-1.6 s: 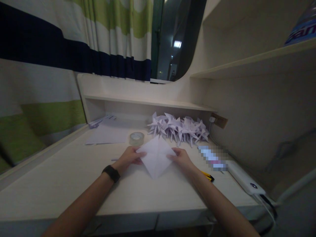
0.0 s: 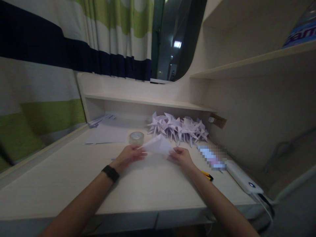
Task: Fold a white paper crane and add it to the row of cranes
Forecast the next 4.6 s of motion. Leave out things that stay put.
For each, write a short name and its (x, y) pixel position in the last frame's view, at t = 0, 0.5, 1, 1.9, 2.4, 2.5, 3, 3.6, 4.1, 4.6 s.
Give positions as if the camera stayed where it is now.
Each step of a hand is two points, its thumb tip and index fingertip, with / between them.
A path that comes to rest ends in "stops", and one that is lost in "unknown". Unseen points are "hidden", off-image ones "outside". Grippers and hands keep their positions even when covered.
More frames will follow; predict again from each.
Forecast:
folded white paper square: (159, 145) (155, 160) (150, 172) (163, 174) (166, 173) (166, 174) (165, 176) (167, 179) stops
yellow utility knife: (207, 175) (207, 175) (207, 175) (207, 175) (190, 168) (188, 169) (180, 175) (177, 178) (179, 183) (179, 185)
left hand: (145, 149)/(146, 149) (145, 159)/(143, 157) (143, 171)/(146, 163) (158, 180)/(161, 170) (162, 171)/(167, 166) (162, 171)/(167, 166) (162, 170)/(166, 168) (166, 178)/(171, 169) (164, 176)/(168, 168) (166, 180)/(168, 168)
right hand: (170, 152)/(170, 150) (170, 163)/(168, 155) (157, 196)/(154, 174) (176, 201)/(170, 181) (188, 171)/(185, 163) (188, 170)/(184, 166) (183, 178)/(178, 174) (181, 181)/(176, 176) (183, 186)/(178, 181) (182, 190)/(178, 185)

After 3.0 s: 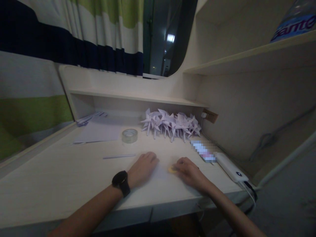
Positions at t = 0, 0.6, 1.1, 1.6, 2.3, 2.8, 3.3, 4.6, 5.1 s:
folded white paper square: (159, 171) (161, 174) (161, 174) (161, 173) (161, 173) (161, 173) (161, 173) hidden (150, 153)
yellow utility knife: (173, 170) (170, 173) (172, 177) (172, 180) (172, 179) (171, 179) (171, 179) (186, 177) (186, 176)
left hand: (156, 166)/(160, 163) (160, 173)/(165, 164) (158, 171)/(163, 164) (160, 175)/(162, 163) unknown
right hand: (177, 172)/(172, 168) (175, 175)/(170, 171) (176, 180)/(172, 175) (176, 183)/(172, 179) (175, 182)/(171, 179) (173, 181)/(170, 179) (174, 181)/(170, 180) (186, 178)/(183, 177) (186, 176)/(182, 174)

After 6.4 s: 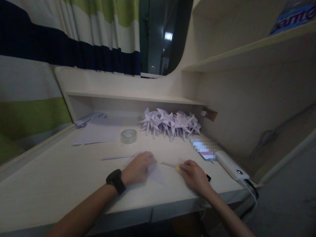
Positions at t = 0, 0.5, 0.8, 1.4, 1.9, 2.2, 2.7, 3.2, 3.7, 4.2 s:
folded white paper square: (155, 173) (149, 174) (148, 176) (150, 171) (150, 170) (151, 170) (157, 172) (157, 172) (157, 173) hidden
yellow utility knife: (179, 169) (179, 168) (176, 170) (172, 177) (172, 178) (172, 179) (169, 179) (169, 179) (169, 179) (177, 184)
left hand: (146, 169)/(157, 165) (151, 167)/(151, 162) (148, 167)/(147, 162) (148, 160)/(151, 156) (146, 158)/(148, 153) (148, 159)/(151, 155) (155, 177)/(158, 163) stops
right hand: (181, 170)/(179, 170) (182, 170)/(179, 169) (181, 173)/(175, 168) (176, 179)/(174, 180) (175, 182)/(174, 182) (175, 182)/(174, 182) (173, 182)/(170, 181) (172, 182)/(168, 179) (172, 181)/(170, 183) (176, 186)/(174, 186)

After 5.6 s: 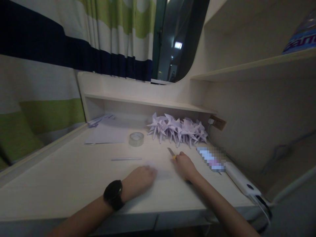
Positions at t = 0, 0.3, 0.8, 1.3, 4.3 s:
folded white paper square: (157, 172) (156, 151) (149, 150) (149, 148) (153, 164)
yellow utility knife: (175, 157) (173, 151) (171, 147) (169, 143) (175, 152)
left hand: (152, 178)/(155, 177) (154, 155)/(154, 160) (147, 139)/(152, 144) (147, 143)/(146, 145) (157, 166)/(138, 113)
right hand: (174, 159)/(176, 161) (171, 152)/(174, 154) (157, 145)/(157, 149) (159, 146)/(159, 149) (179, 159)/(179, 152)

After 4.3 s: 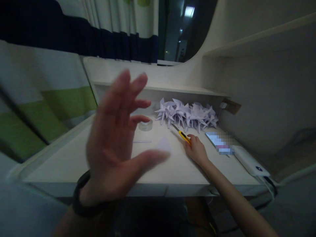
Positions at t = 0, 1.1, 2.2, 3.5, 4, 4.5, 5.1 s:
folded white paper square: (162, 145) (162, 145) (166, 141) (166, 141) (162, 144) (160, 144) hidden
yellow utility knife: (184, 136) (190, 132) (193, 136) (193, 139) (194, 141) stops
thin white paper stick: (140, 142) (140, 142) (140, 142) (140, 142) (140, 142) (137, 134) (140, 133)
left hand: (168, 143)/(148, 93) (172, 141)/(171, 144) (164, 150)/(169, 147) (164, 150)/(169, 147) (158, 142)/(158, 135) (161, 137)/(159, 133) unknown
right hand: (187, 142)/(188, 136) (177, 132)/(175, 137) (180, 136)/(181, 136) (176, 140)/(178, 141) (175, 141)/(178, 143) stops

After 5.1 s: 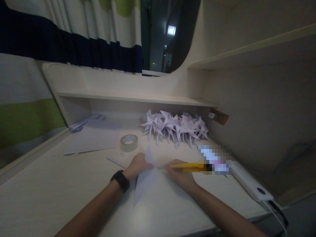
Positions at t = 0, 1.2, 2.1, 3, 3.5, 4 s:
folded white paper square: hidden (145, 176) (145, 176) (145, 175) (149, 163) hidden
yellow utility knife: (189, 167) (188, 174) (188, 174) (188, 173) (192, 162) (192, 160)
right hand: (166, 166)/(168, 168) (166, 170)/(166, 171) (166, 171)/(166, 172) (167, 169)/(166, 171) (171, 162)/(173, 162) (174, 159)/(176, 159)

